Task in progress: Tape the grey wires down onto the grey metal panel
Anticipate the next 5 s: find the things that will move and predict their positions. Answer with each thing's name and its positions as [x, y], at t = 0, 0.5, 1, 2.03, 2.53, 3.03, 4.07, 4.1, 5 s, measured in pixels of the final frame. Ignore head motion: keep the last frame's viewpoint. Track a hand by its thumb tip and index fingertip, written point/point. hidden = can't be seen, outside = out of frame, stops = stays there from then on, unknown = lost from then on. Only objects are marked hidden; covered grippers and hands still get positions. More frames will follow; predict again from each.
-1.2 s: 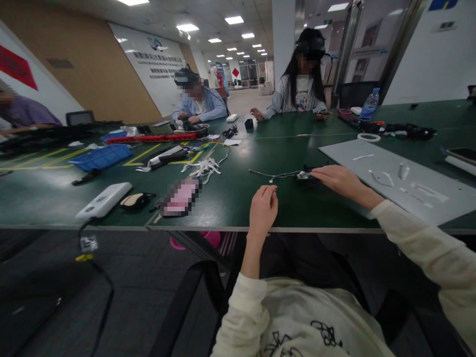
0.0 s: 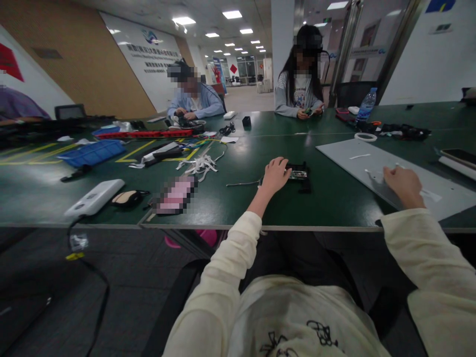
grey metal panel: [390, 177] [390, 177] [390, 177] [390, 177] [380, 180] [362, 187] stops
white tape strip: [376, 178] [363, 164] [266, 184] [272, 184] stops
white tape strip: [399, 167] [399, 167] [399, 167] hidden hidden [345, 140] [272, 188] [271, 187] [267, 187]
left hand: [289, 169]/[288, 161] [292, 175]/[288, 167] [285, 182]/[286, 170] [290, 175]/[287, 169] stops
right hand: [384, 170]/[390, 177] [368, 166]/[367, 168] [271, 175]/[270, 173] unknown

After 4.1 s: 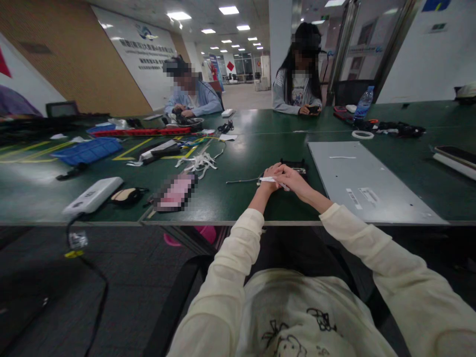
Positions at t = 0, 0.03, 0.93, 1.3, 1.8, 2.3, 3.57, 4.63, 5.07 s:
white tape strip: [342, 157] [342, 157] [342, 157] [342, 157] [342, 157] [331, 157] [343, 144] [269, 169] [273, 170]
right hand: [273, 179]/[276, 176] [272, 179]/[276, 177] [271, 180]/[276, 168] [271, 180]/[281, 165] unknown

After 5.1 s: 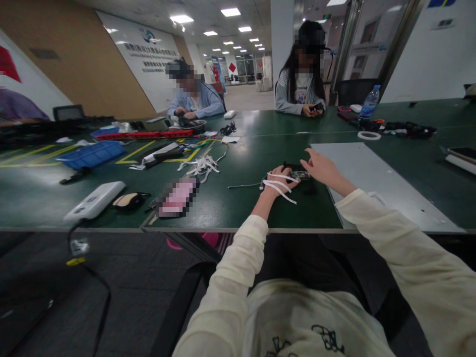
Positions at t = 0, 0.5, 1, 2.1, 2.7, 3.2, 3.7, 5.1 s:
grey metal panel: [368, 184] [368, 184] [362, 185] [333, 192] [331, 191] [330, 195] [318, 191] [296, 188]
circuit board in black bracket with grey wires: [298, 175] [300, 176] [290, 167] [306, 172] [313, 169] [299, 160] stops
white tape strip: [278, 183] [276, 181] [266, 174] [274, 174] [278, 163] [260, 158] [246, 178] [249, 260]
white tape strip: [281, 193] [279, 191] [266, 184] [273, 184] [277, 173] [260, 165] [248, 188] hidden
white tape strip: [280, 177] [282, 173] [270, 167] [285, 167] [290, 158] [264, 146] [251, 162] [258, 241]
left hand: [298, 182]/[292, 171] [299, 182]/[289, 173] [287, 174]/[280, 164] [298, 180]/[297, 167] [296, 171]/[295, 157] [273, 153]/[271, 156] [262, 168]/[254, 165] [282, 238]/[270, 210]
right hand: [302, 162]/[307, 152] [331, 168]/[337, 164] [325, 171]/[330, 164] [353, 179]/[344, 176] [383, 208]/[375, 192] unknown

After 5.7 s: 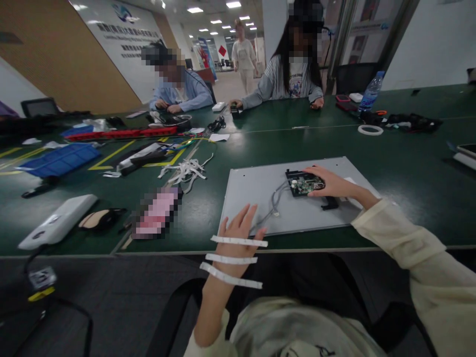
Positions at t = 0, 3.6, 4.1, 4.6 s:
circuit board in black bracket with grey wires: [306, 184] [313, 196] stops
white tape strip: [231, 260] [225, 268] [226, 267] [247, 246]
white tape strip: [231, 278] [228, 285] [229, 284] [249, 261]
white tape strip: [239, 241] [230, 249] [231, 247] [253, 230]
left hand: [261, 230]/[256, 209] [244, 235]/[247, 221] [244, 234]/[246, 220] [270, 222]/[263, 206]

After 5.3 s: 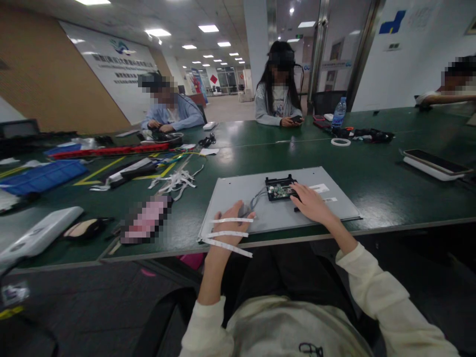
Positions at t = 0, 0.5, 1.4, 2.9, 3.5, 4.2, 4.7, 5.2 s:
white tape strip: [228, 234] [226, 237] [222, 242] [242, 186] [266, 184] stops
white tape strip: [228, 247] [227, 250] [224, 256] [273, 162] [285, 180] stops
white tape strip: [232, 220] [232, 223] [230, 227] [244, 175] [268, 175] stops
left hand: [252, 215]/[244, 203] [239, 218]/[246, 208] [236, 221]/[243, 209] [256, 174]/[253, 167] [274, 175]/[279, 169] [278, 181]/[282, 182] unknown
right hand: [293, 197]/[291, 186] [293, 199]/[291, 186] [298, 196]/[293, 186] [297, 181]/[294, 186] [293, 182]/[294, 189] [297, 183]/[296, 190] [297, 185]/[299, 188] [296, 187]/[300, 189]

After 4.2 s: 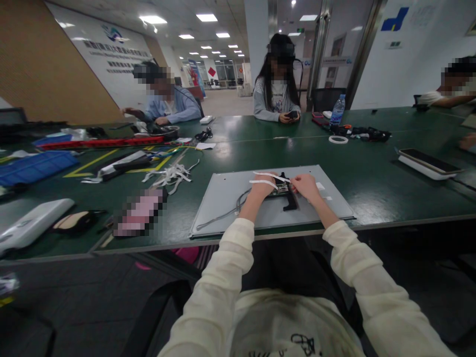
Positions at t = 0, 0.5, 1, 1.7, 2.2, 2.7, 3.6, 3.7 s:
white tape strip: [263, 182] [262, 182] [261, 181] [262, 182] [265, 187] [260, 191] [264, 206] [267, 205]
white tape strip: [266, 174] [265, 174] [265, 174] [265, 175] [271, 177] [270, 182] [293, 192] [293, 192]
right hand: [292, 180]/[291, 187] [291, 182]/[294, 185] [291, 184]/[295, 186] [299, 179]/[299, 183] [297, 170]/[291, 183] [291, 181]/[294, 190] [302, 181]/[308, 194] [300, 184]/[306, 196]

